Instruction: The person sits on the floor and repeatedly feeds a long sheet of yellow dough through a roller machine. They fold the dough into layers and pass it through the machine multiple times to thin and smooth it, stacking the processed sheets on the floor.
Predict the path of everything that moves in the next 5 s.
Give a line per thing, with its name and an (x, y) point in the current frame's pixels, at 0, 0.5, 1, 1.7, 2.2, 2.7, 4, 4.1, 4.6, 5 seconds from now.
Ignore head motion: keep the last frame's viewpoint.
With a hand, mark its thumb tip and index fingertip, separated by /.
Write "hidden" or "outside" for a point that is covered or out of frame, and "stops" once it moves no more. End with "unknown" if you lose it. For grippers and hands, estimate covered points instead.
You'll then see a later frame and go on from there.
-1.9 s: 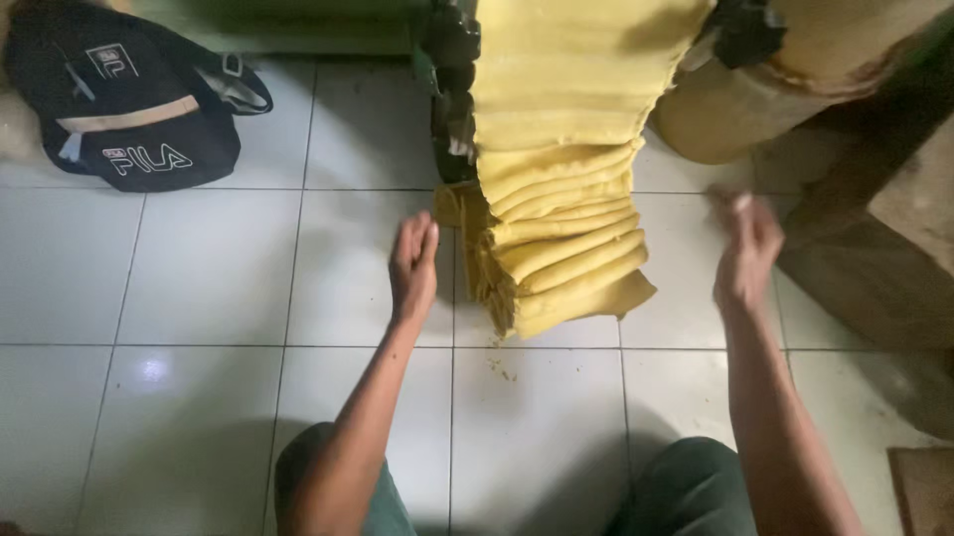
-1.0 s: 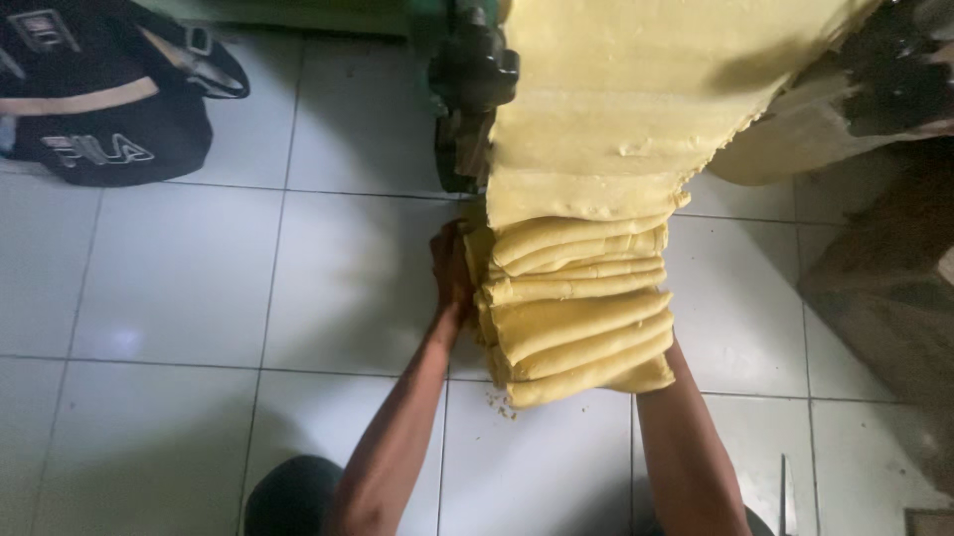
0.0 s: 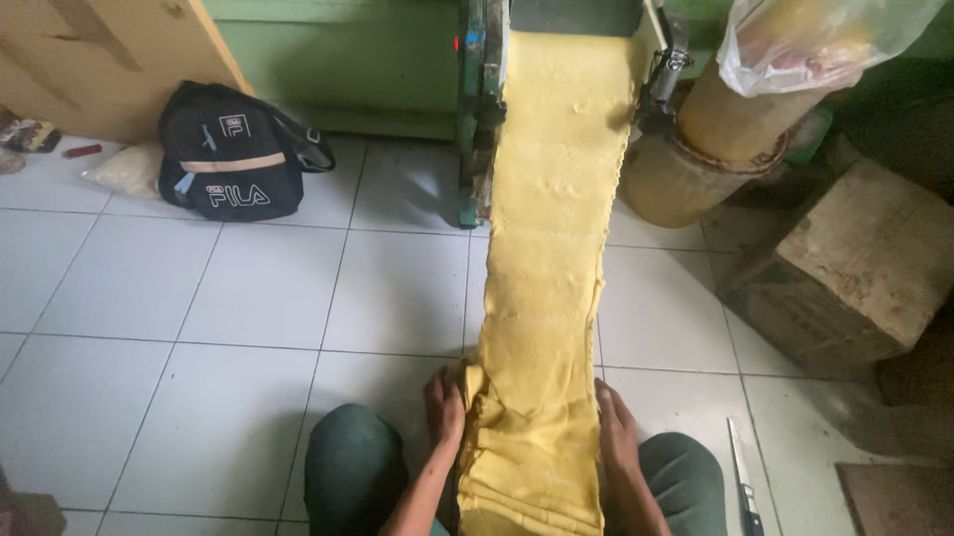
long yellow dough sheet: (546, 290) (543, 292) (531, 260) (553, 231) (553, 231) (553, 231) (572, 226) (576, 231) (526, 240) (533, 249)
left hand: (452, 367)/(443, 357) (535, 368)/(540, 345) (494, 517)/(494, 468) (415, 301)/(385, 279) (510, 303)/(510, 292) (438, 281)/(418, 260) (513, 395)/(506, 357) (520, 395)/(508, 360) (482, 301)/(491, 290) (496, 264)/(493, 261)
right hand: (603, 396)/(596, 386) (501, 485)/(514, 422) (612, 329)/(619, 314) (536, 276)/(537, 263) (522, 337)/(515, 313) (541, 235)/(551, 206) (588, 315)/(565, 314) (607, 325)/(579, 322) (570, 337)/(564, 325) (575, 335)/(592, 313)

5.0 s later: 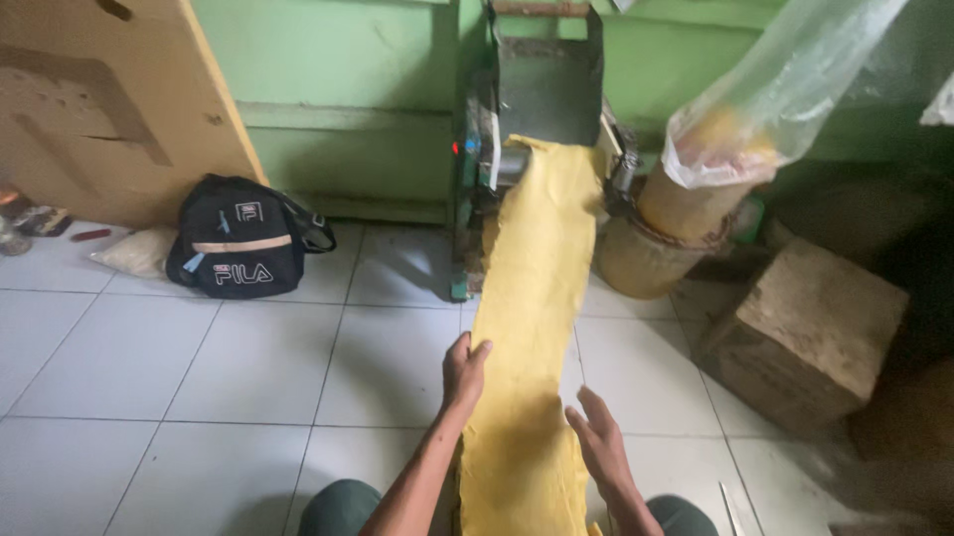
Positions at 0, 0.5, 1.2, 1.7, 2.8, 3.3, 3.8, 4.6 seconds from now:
long yellow dough sheet: (529, 328) (539, 356) (544, 389) (545, 399) (549, 434) (551, 398) (556, 373) (551, 373)
left hand: (492, 344)/(488, 341) (455, 530)/(426, 528) outside outside (432, 526)/(417, 521) (436, 507)/(435, 506) outside outside
right hand: (570, 413)/(583, 391) outside/(586, 511) (556, 495)/(582, 468) (597, 530)/(608, 502) (606, 528)/(610, 505) (597, 525)/(599, 504) (599, 519)/(605, 496) (598, 421)/(601, 408)

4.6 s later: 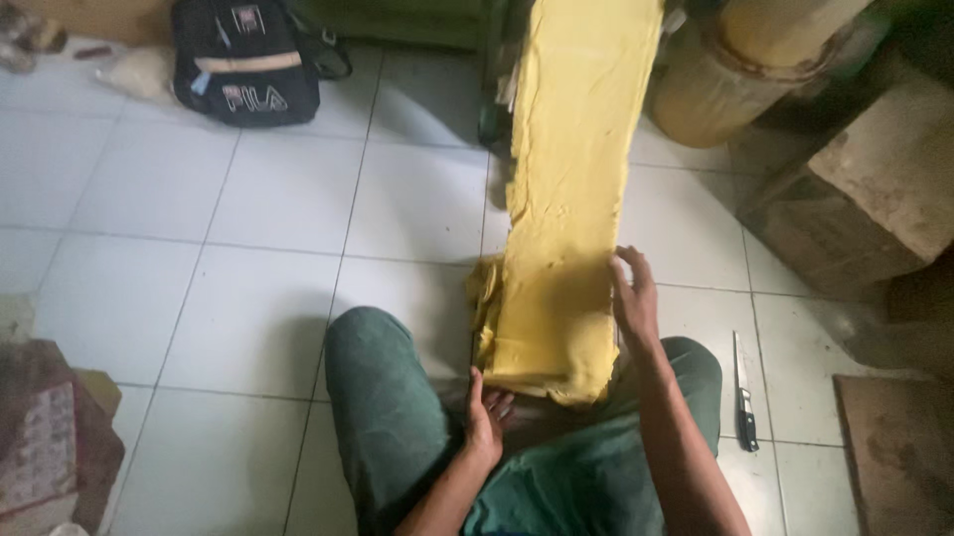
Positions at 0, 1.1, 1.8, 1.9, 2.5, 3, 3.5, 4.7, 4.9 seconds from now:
long yellow dough sheet: (566, 205) (582, 167) (563, 177) (564, 176) (563, 175) (554, 190) (555, 209) (560, 168) (567, 155)
left hand: (472, 372)/(485, 378) (479, 200)/(466, 187) (536, 4)/outside outside outside (512, 34)/(457, 8) (479, 272)/(505, 271) (507, 299)/(489, 268) (506, 298)/(489, 266)
right hand: (612, 261)/(618, 250) (586, 327)/(599, 321) (580, 366)/(603, 349) (579, 360)/(605, 345) (594, 355)/(597, 348) (602, 342)/(608, 325) (587, 325)/(617, 270) (588, 298)/(605, 281) (587, 298)/(606, 282)

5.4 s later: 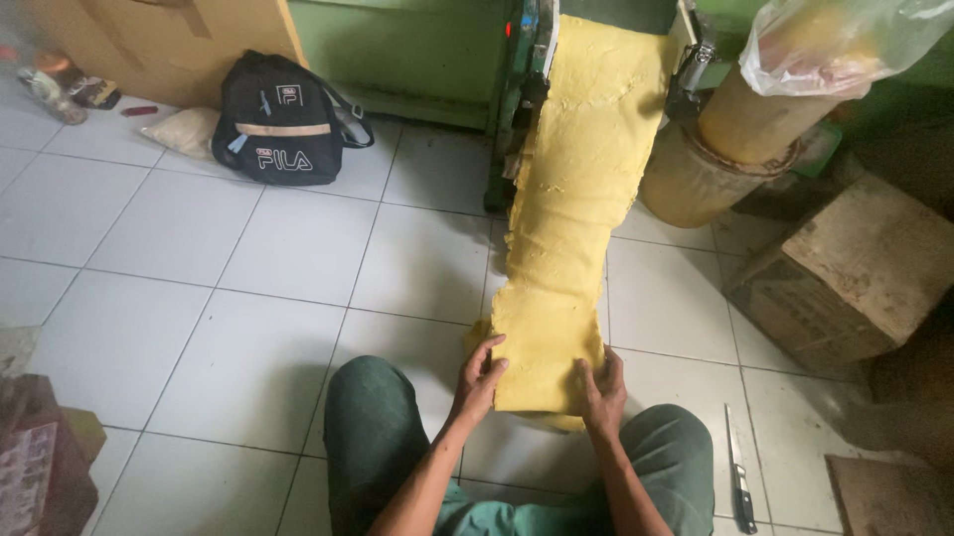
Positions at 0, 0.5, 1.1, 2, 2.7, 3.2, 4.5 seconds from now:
left hand: (506, 362)/(504, 340) (507, 363)/(506, 340) (507, 361)/(508, 338) (522, 366)/(516, 348) (517, 342)/(514, 332) (515, 344)/(490, 301) (499, 351)/(501, 332)
right hand: (581, 362)/(599, 347) (583, 361)/(602, 347) (582, 358)/(603, 345) (584, 339)/(598, 331) (587, 346)/(581, 339) (563, 354)/(577, 333) (569, 352)/(563, 354)

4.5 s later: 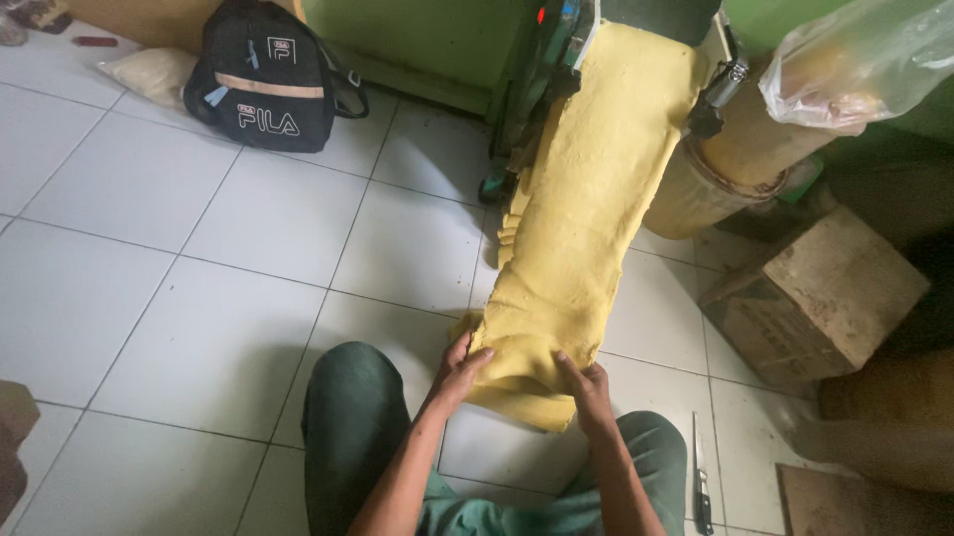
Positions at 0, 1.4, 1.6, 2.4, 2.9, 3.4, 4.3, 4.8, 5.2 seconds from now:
long yellow dough sheet: (581, 231) (585, 227) (585, 229) (570, 229) (569, 234) (576, 234) (584, 253) (570, 262) (569, 254)
left hand: (492, 349)/(493, 330) (535, 288)/(524, 259) (536, 281)/(530, 256) (511, 245)/(514, 229) (503, 270)/(483, 240) (473, 331)/(457, 336) (500, 365)/(463, 327) (521, 362)/(493, 306) (553, 285)/(539, 259)
right hand: (561, 356)/(553, 357) (590, 292)/(583, 305) (589, 304)/(581, 312) (557, 347)/(552, 335) (581, 352)/(596, 337) (538, 395)/(557, 377) (553, 418)/(589, 357) (573, 370)/(604, 338) (586, 296)/(587, 293)

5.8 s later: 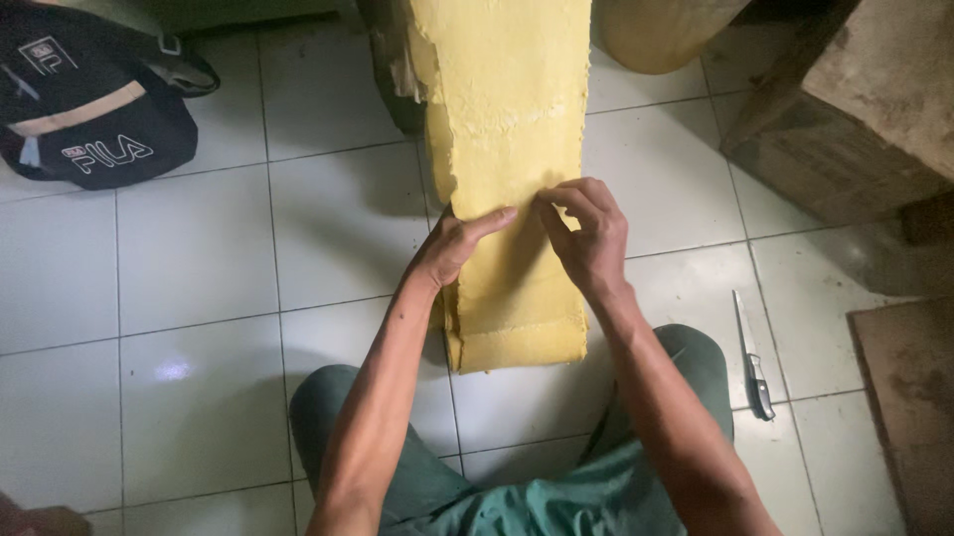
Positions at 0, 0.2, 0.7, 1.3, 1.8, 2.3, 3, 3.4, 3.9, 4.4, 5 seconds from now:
long yellow dough sheet: (514, 176) (515, 168) (516, 249) (516, 249) (516, 249) (516, 249) (492, 141) (470, 81) (481, 91) (485, 105) (481, 128)
left hand: (510, 215)/(513, 198) (506, 195)/(508, 186) (506, 453)/(503, 449) (494, 462)/(488, 449) (499, 464)/(497, 443) (561, 482)/(591, 470) (552, 286)/(554, 252) (513, 272)/(524, 251) (516, 261)/(504, 221) (447, 250)/(414, 242) (488, 274)/(460, 242)
right hand: (541, 203)/(546, 194) (559, 194)/(564, 189) (855, 432)/(869, 427) (561, 385)/(561, 364) (517, 393)/(490, 373) (632, 325)/(635, 314) (651, 255)/(656, 241) outside (527, 153)/(527, 108) (577, 215)/(577, 218) (533, 324)/(555, 280)

